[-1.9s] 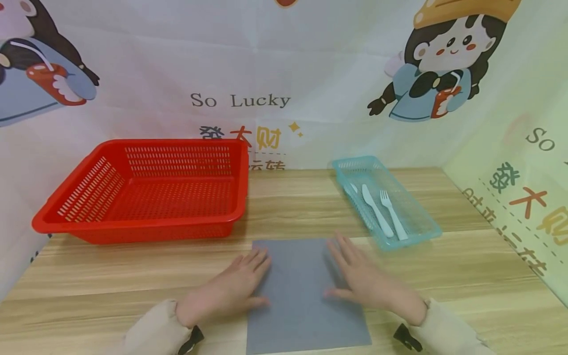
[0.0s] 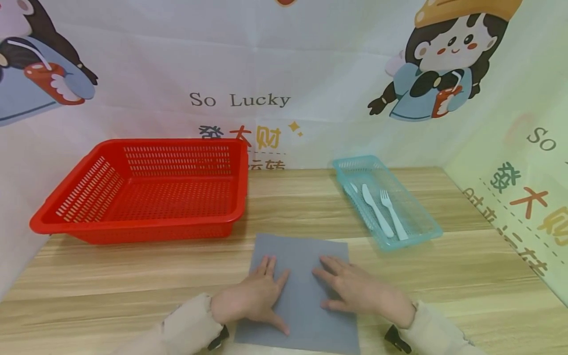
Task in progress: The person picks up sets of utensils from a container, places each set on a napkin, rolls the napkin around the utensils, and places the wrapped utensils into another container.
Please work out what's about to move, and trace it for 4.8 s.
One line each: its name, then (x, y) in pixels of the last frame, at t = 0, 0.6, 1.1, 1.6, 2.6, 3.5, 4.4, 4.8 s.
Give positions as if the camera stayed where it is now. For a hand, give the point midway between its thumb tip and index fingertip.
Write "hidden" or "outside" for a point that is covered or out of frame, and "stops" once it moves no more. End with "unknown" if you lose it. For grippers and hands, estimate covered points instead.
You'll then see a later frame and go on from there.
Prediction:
left hand: (282, 291) (279, 286) (276, 279) (273, 280) (277, 283) (284, 255) (341, 183) (352, 188)
right hand: (309, 279) (310, 279) (310, 276) (311, 275) (308, 274) (311, 263) (355, 192) (355, 197)

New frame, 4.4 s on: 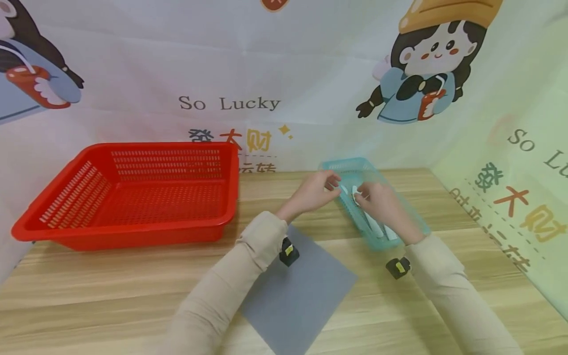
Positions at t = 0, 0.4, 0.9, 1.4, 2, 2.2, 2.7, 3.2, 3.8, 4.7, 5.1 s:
white plastic spoon: (351, 205) (351, 205) (351, 205) (352, 201) (352, 200) (353, 199) (346, 183) (318, 200) (293, 212) (278, 216) (279, 229)
left hand: (331, 185) (342, 190) (345, 202) (345, 205) (343, 202) (341, 201) (341, 193) (319, 210) (297, 223) (278, 222) (274, 234)
right hand: (345, 193) (346, 198) (347, 205) unknown

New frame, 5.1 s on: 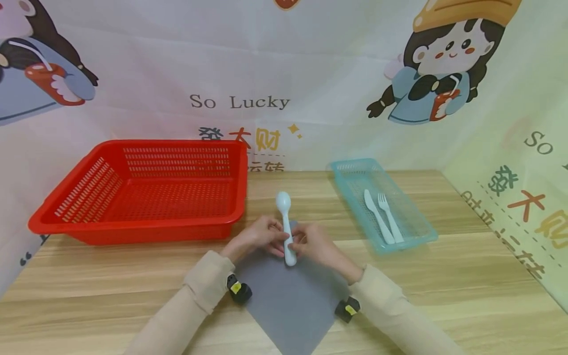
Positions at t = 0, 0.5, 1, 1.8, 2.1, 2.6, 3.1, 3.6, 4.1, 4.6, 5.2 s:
white plastic spoon: (287, 229) (286, 239) (284, 242) stops
left hand: (281, 233) (280, 242) (278, 243) (277, 245) (279, 246) (281, 245) (302, 227) (329, 200) (342, 189) (359, 197) (364, 207)
right hand: (283, 238) (281, 247) (280, 247) (280, 249) (281, 252) (280, 251) (295, 233) (324, 207) (356, 194) (360, 208) (362, 209)

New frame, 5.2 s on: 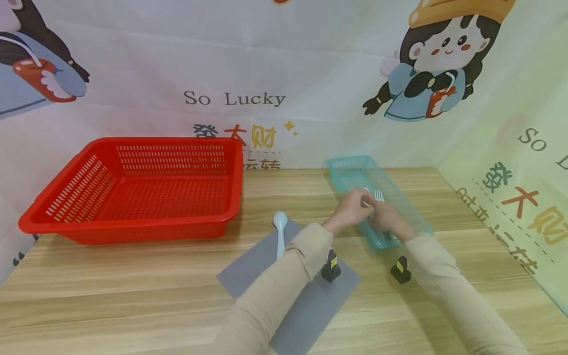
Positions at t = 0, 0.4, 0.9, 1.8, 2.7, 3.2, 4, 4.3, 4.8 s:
white plastic knife: (374, 213) (371, 211) (369, 202) (347, 189) (313, 209) (305, 223) (294, 237) stops
left hand: (360, 204) (355, 203) (350, 201) (339, 197) (308, 216) (297, 228) (274, 240) stops
right hand: (358, 206) (358, 215) (355, 204) (335, 190) (307, 211) (298, 224) (287, 236) stops

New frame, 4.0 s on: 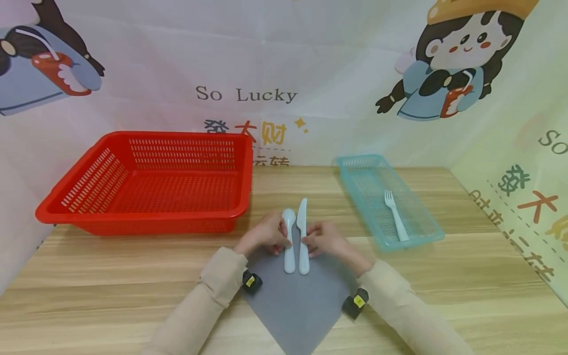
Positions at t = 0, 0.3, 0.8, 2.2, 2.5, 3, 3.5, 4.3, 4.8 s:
left hand: (282, 237) (281, 240) (283, 240) (288, 236) (296, 228) (320, 207) (347, 197) (363, 207) (372, 210)
right hand: (295, 234) (293, 234) (293, 232) (292, 231) (299, 226) (322, 209) (359, 196) (377, 212) (379, 218)

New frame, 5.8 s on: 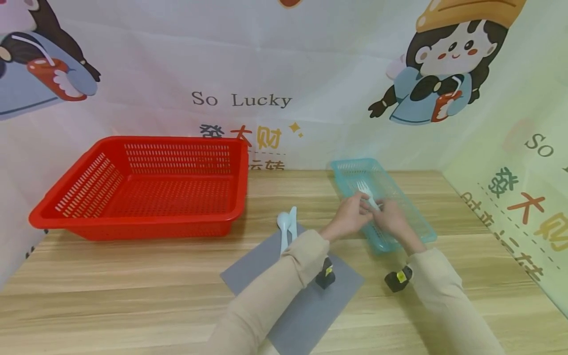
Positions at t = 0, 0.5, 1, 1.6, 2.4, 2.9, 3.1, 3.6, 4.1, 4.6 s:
white plastic fork: (375, 207) (359, 197) (339, 197) (323, 206) (314, 220) (307, 234) (305, 238) stops
left hand: (357, 204) (346, 200) (331, 201) (317, 209) (308, 223) (293, 236) (287, 241) (287, 243) stops
right hand: (360, 203) (347, 194) (329, 194) (313, 204) (306, 215) (298, 231) (297, 233) (296, 232) (295, 232) (296, 237)

